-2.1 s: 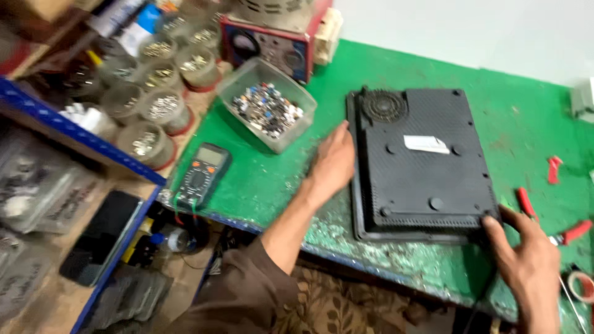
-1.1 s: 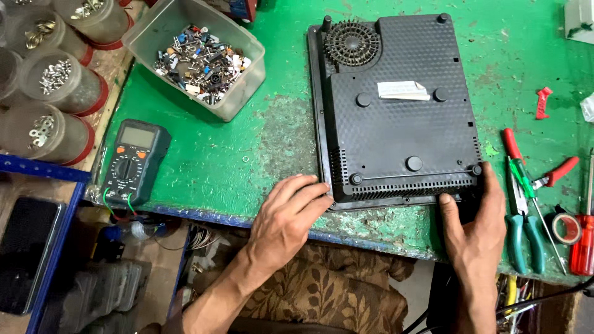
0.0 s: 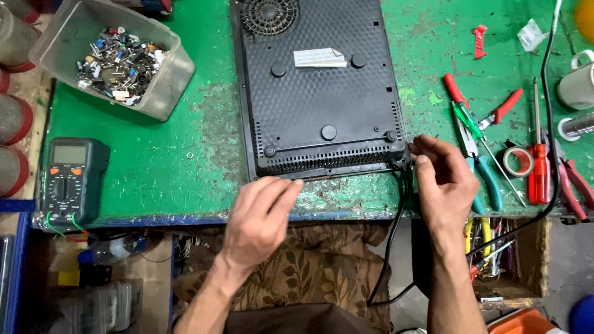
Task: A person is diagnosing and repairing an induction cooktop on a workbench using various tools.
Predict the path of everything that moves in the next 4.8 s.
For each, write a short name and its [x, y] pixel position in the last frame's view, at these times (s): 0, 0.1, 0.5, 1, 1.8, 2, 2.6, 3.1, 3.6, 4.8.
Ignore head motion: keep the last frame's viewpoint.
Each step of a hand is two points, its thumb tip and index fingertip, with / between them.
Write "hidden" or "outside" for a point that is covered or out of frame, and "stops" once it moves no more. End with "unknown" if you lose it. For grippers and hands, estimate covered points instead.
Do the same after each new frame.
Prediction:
green-handled screwdriver: [483, 142] [483, 142] [483, 142] [483, 142] [483, 142] [483, 142] [483, 142] [481, 133] hidden [389, 257]
left hand: [286, 194]/[303, 186] [299, 191]/[317, 179] [306, 187]/[321, 175] [348, 188]/[363, 170] [350, 186]/[362, 170] [347, 188]/[359, 172] [357, 185]/[367, 182] [351, 200]/[366, 194] [393, 193]/[414, 136] [400, 208]/[390, 161]
right hand: [420, 158]/[424, 139] [422, 157]/[422, 138] [427, 158]/[422, 138] [451, 160]/[438, 144] [453, 161]/[445, 152] [453, 160]/[442, 153] [420, 167]/[429, 162] [495, 154]/[512, 132] [474, 127]/[493, 118] [406, 299]/[413, 268]

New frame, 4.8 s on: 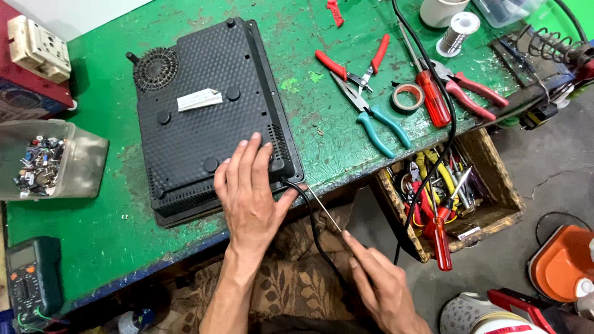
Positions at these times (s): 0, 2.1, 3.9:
green-handled screwdriver: [342, 232] [363, 250] [356, 228]
left hand: [304, 184]/[268, 147] [298, 192]/[262, 152] [243, 32]/[216, 33]
right hand: [353, 265]/[348, 233] [361, 258]/[352, 235] [367, 252]/[352, 225]

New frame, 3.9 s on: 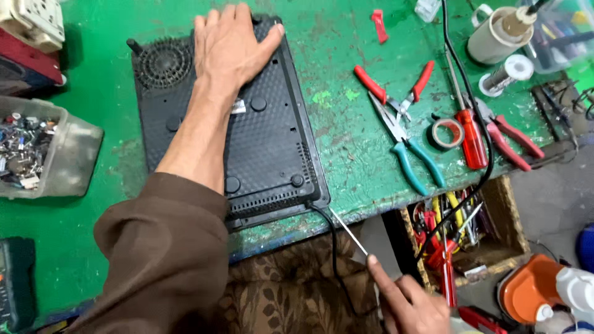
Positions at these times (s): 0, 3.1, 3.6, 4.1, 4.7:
green-handled screwdriver: [367, 255] hidden hidden [376, 240] [356, 247]
left hand: [278, 31]/[245, 26] [269, 27]/[241, 25] stops

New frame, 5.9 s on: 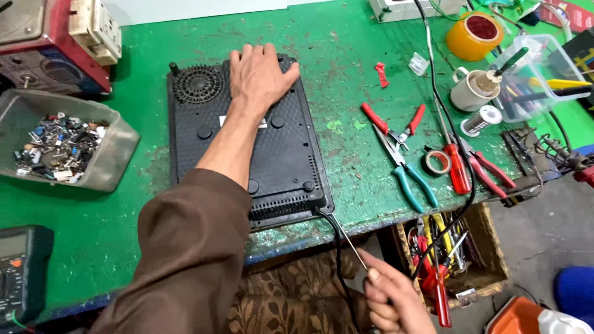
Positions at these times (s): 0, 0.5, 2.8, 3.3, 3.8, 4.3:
green-handled screwdriver: [365, 266] [362, 270] [429, 286] [331, 125] stops
wooden drawer full of tools: [452, 255] [452, 255] [452, 255] [452, 255] [451, 247] [441, 229]
black power cord: [420, 264] [420, 264] [420, 264] [420, 264] [420, 264] [406, 277]
left hand: [298, 64]/[271, 60] [297, 67]/[271, 61] [308, 70]/[281, 58] [277, 57]/[284, 53] [415, 232]/[422, 224] [416, 281]/[407, 273]
right hand: [369, 276]/[359, 252] [372, 275]/[355, 254] [424, 294]/[420, 268] [437, 266]/[435, 244] [488, 295]/[475, 285] [460, 258]/[465, 244]

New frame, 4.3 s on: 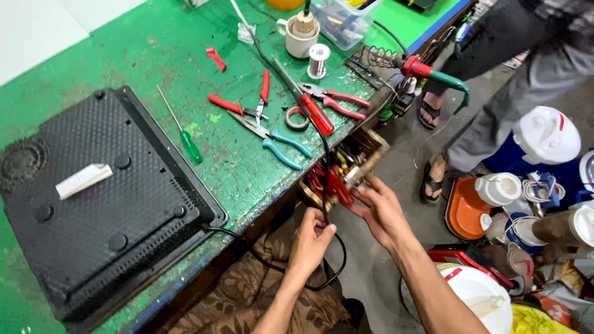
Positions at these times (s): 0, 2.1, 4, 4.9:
wooden drawer with white gloves: hidden [356, 184] [352, 200] [352, 200]
right hand: [357, 186]/[365, 170] [354, 192]/[359, 201] [327, 201]/[334, 198] [328, 206]/[321, 200]

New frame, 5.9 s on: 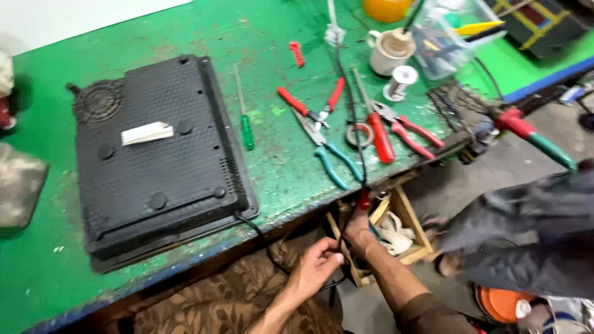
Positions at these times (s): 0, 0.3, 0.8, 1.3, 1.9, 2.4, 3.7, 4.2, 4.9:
black induction cooktop: [158, 160] [158, 160] [158, 160] [158, 160] [158, 160] [158, 160] [158, 160] [156, 164] [166, 185]
black power cord: [340, 249] [335, 246] [332, 244] [329, 241] [332, 240] [309, 256] outside stops
small dark-handled screwdriver: hidden hidden hidden hidden hidden hidden [280, 247] [290, 252] [284, 281]
left hand: [341, 257]/[342, 252] [342, 256]/[345, 249] [341, 252]/[343, 245] [338, 253]/[341, 248] [340, 252]/[342, 247] [335, 279]/[339, 250] [231, 237]/[225, 192] [221, 232]/[226, 237] [246, 285]/[246, 289]
right hand: [361, 201]/[353, 212] [369, 216]/[367, 219] [380, 223]/[374, 222] [360, 239]/[357, 240] [356, 241]/[353, 224] [398, 236]/[398, 227] [286, 255]/[281, 251] [299, 264]/[294, 254] [292, 293]/[288, 285]

